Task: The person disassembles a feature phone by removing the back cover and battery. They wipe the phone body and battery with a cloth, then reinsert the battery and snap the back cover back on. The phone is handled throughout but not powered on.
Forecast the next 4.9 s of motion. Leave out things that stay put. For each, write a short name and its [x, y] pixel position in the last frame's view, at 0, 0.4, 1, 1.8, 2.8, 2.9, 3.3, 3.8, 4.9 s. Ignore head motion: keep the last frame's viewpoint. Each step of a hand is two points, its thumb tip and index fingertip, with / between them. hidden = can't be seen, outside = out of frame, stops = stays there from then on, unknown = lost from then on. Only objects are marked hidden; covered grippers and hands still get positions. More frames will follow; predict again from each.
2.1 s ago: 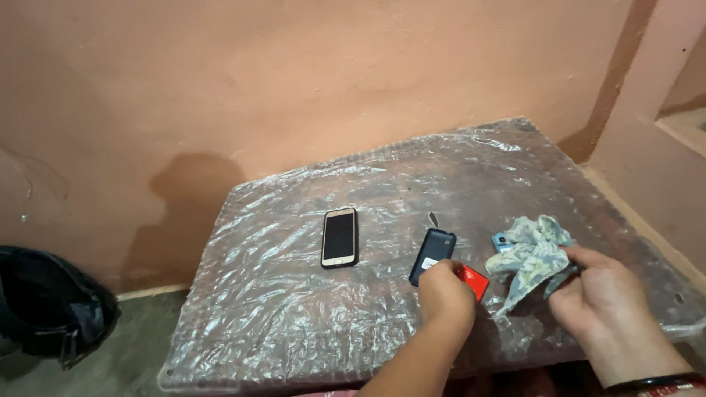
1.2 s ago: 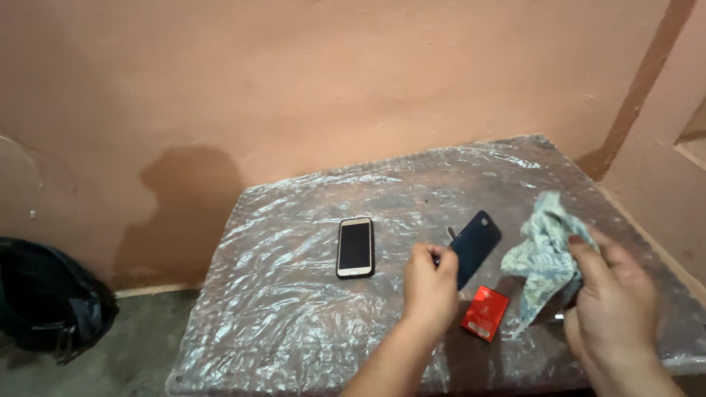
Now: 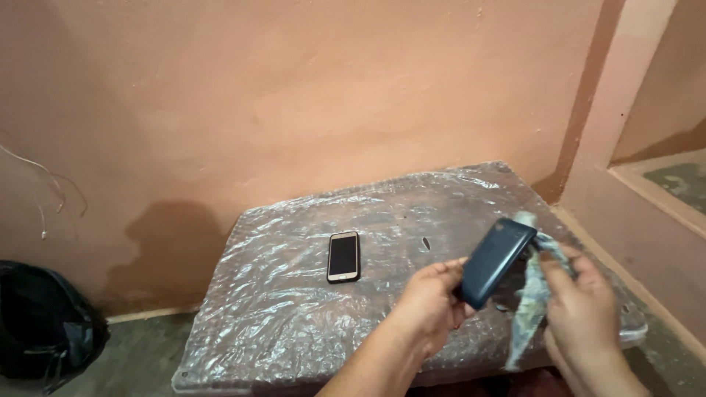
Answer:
dark blue phone back cover: [495, 262] [478, 233] [481, 252] [453, 225] [414, 280] [416, 280] [415, 281] [419, 273] hidden
red phone battery: [452, 300] [452, 300] [452, 300] [452, 300] [452, 300] [452, 300] [452, 300] [447, 302] [430, 279]
light blue feature phone body: [472, 253] [472, 253] [472, 253] [472, 253] [472, 253] [472, 253] [472, 253] [472, 253] [486, 260]
blue-green patterned cloth: [536, 287] [503, 222] [499, 275] [466, 256] [529, 291] [529, 288] [553, 276] stops
left hand: [459, 265]/[477, 264] [493, 237]/[485, 225] [472, 263]/[491, 260] [448, 241]/[472, 237] [404, 274]/[397, 265] [402, 285]/[396, 264] [400, 288]/[390, 265] [409, 269]/[405, 256] [439, 276]/[435, 257]
right hand: [549, 255]/[546, 240] [488, 271]/[483, 259] [497, 257]/[497, 237] [469, 250]/[472, 235] [535, 268]/[545, 264] [537, 269]/[548, 260] [505, 279]/[511, 261] [445, 316]/[444, 285] [481, 297]/[511, 269]

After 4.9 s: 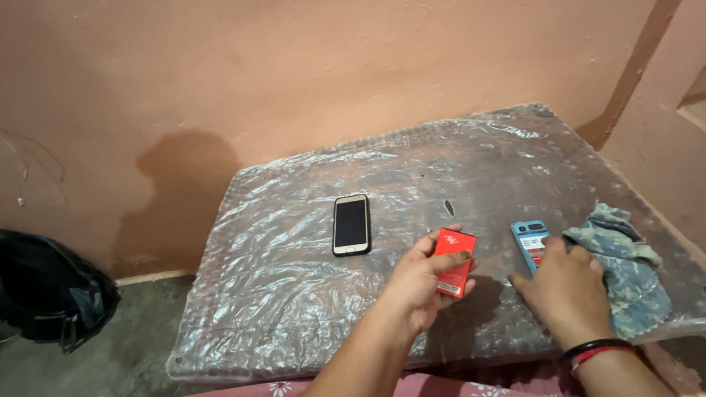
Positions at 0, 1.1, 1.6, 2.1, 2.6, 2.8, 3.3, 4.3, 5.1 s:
red phone battery: [453, 262] [383, 267] [274, 177] [85, 160] [390, 201] [378, 223] [422, 215] [387, 190] [137, 274]
light blue feature phone body: [534, 245] [395, 227] [278, 234] [147, 243] [225, 239] [244, 227] [252, 221] [302, 317] [241, 271]
left hand: [463, 256]/[459, 232] [306, 201]/[413, 189] [136, 183]/[270, 157] outside/[111, 126] [69, 220]/[201, 181] [92, 187]/[219, 179] [181, 213]/[211, 155] [253, 295]/[284, 255] [179, 246]/[205, 196]
right hand: [513, 278]/[553, 245] [404, 286]/[455, 227] [341, 245]/[351, 217] [312, 182]/[292, 203] [448, 191]/[417, 195] [425, 208]/[373, 208] [461, 200]/[408, 198] [413, 177]/[401, 151] [239, 338]/[128, 266]

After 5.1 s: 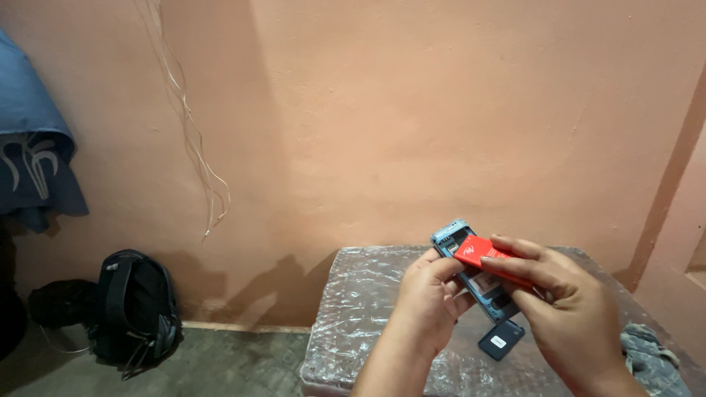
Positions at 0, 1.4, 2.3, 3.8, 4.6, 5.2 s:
red phone battery: [489, 258] [496, 267] [493, 263] [473, 269] stops
light blue feature phone body: [478, 276] [462, 262] [462, 267] [472, 271] [476, 274] [477, 275]
left hand: [459, 260]/[469, 245] [459, 259]/[463, 239] [448, 262]/[425, 220] [454, 268]/[436, 229] [453, 267]/[438, 234] [458, 253]/[457, 235]
right hand: [512, 284]/[489, 255] [519, 271]/[499, 262] [510, 277]/[501, 262] [476, 295]/[485, 247] [506, 284]/[493, 285] [507, 280]/[497, 285]

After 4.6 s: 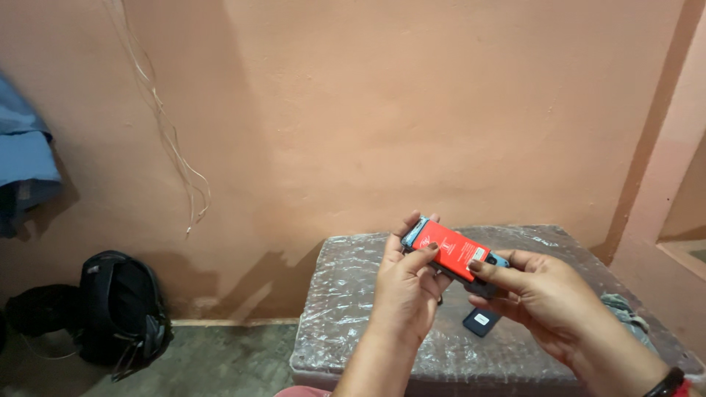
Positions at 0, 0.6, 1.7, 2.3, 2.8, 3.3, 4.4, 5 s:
red phone battery: [452, 250] [454, 251] [464, 252] [472, 246] [469, 252] [464, 266] [478, 275] [425, 263]
light blue feature phone body: [455, 254] [456, 255] [466, 256] [474, 250] [471, 256] [467, 270] [479, 275] [424, 264]
left hand: [431, 248]/[416, 217] [436, 234]/[435, 217] [452, 244]/[446, 233] [471, 263]/[471, 250] [453, 244]/[461, 252] [450, 248]/[446, 246] [484, 290]/[485, 281] [436, 260]/[428, 250]
right hand: [483, 262]/[472, 264] [484, 258]/[475, 263] [489, 261]/[482, 265] [499, 263]/[490, 266] [498, 268]/[489, 268] [500, 258]/[486, 270] [505, 258]/[497, 256] [500, 258]/[490, 261]

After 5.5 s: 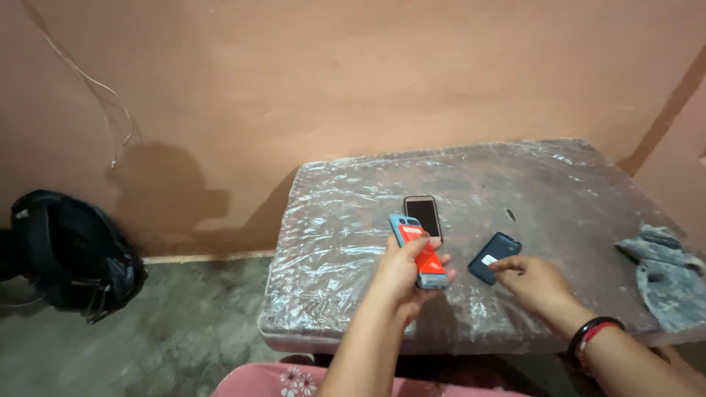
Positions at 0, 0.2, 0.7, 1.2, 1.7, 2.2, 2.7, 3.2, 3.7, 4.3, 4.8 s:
dark blue phone back cover: [494, 257] [496, 258] [494, 248] [502, 229] [502, 236] [574, 237] [622, 268] [572, 232] [606, 265] [551, 274] [534, 263]
red phone battery: [421, 250] [424, 255] [445, 266] [453, 265] [445, 275] stops
light blue feature phone body: [419, 251] [423, 257] [443, 267] [452, 266] [444, 276] stops
blue-green patterned cloth: [667, 273] [667, 273] [667, 273] [667, 273] [667, 273] [648, 280] [648, 220] [618, 267] [647, 244] [631, 284] [594, 267]
left hand: [426, 239]/[419, 232] [427, 255]/[422, 240] [446, 268]/[439, 259] [442, 261]/[432, 252] [506, 244]/[478, 219] [534, 214]/[549, 217] [582, 229]/[596, 214] [527, 209]/[539, 199] [549, 211]/[596, 224] [538, 253]/[527, 249] [530, 283]/[502, 245]
right hand: [500, 278]/[496, 269] [490, 289]/[492, 276] [489, 280]/[494, 277] [502, 266]/[504, 261] [561, 257]/[569, 240] [634, 295]/[628, 284] [603, 252]/[604, 232] [607, 262]/[589, 256] [612, 256]/[598, 226] [664, 257]/[642, 258] [613, 243]/[601, 245]

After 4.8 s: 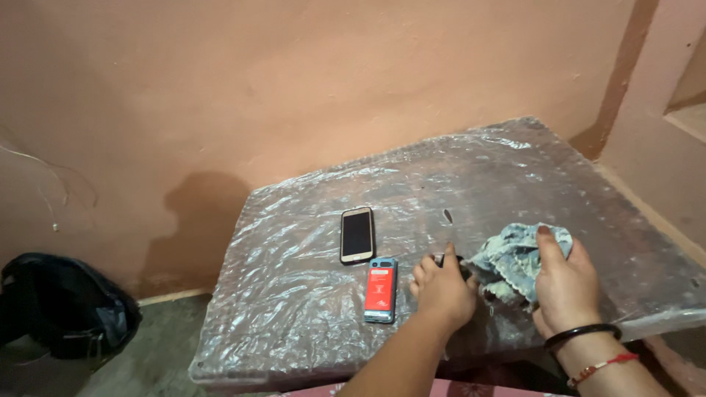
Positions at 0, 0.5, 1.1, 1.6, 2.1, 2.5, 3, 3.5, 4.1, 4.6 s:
dark blue phone back cover: [457, 266] [443, 297] [443, 297] [443, 297] [443, 297] [447, 282] [456, 271] [452, 263] [329, 229] [112, 300]
red phone battery: [379, 290] [385, 276] hidden hidden hidden hidden [397, 272] [380, 281] [220, 309] outside
light blue feature phone body: [381, 290] [384, 272] [437, 208] [424, 233] [410, 258] [393, 256] [392, 269] [375, 276] [221, 301] outside
blue-green patterned cloth: [515, 262] [477, 263] [409, 239] [445, 263] [545, 252] [558, 264] stops
left hand: [476, 281]/[446, 244] [388, 288]/[371, 263] [408, 236]/[442, 242] [427, 238]/[462, 242] [417, 240]/[427, 241] [411, 246]/[403, 257] [394, 253]/[406, 253] [395, 251]/[404, 256] [305, 207]/[325, 217] [175, 216]/[213, 197]
right hand: [545, 230]/[538, 232] [504, 235]/[494, 235] [413, 265]/[397, 229] [453, 238]/[456, 201] [542, 238]/[584, 216] [435, 306]/[450, 266] [437, 310]/[444, 300] [495, 269]/[508, 244] [486, 226]/[467, 222] [386, 247]/[399, 222]

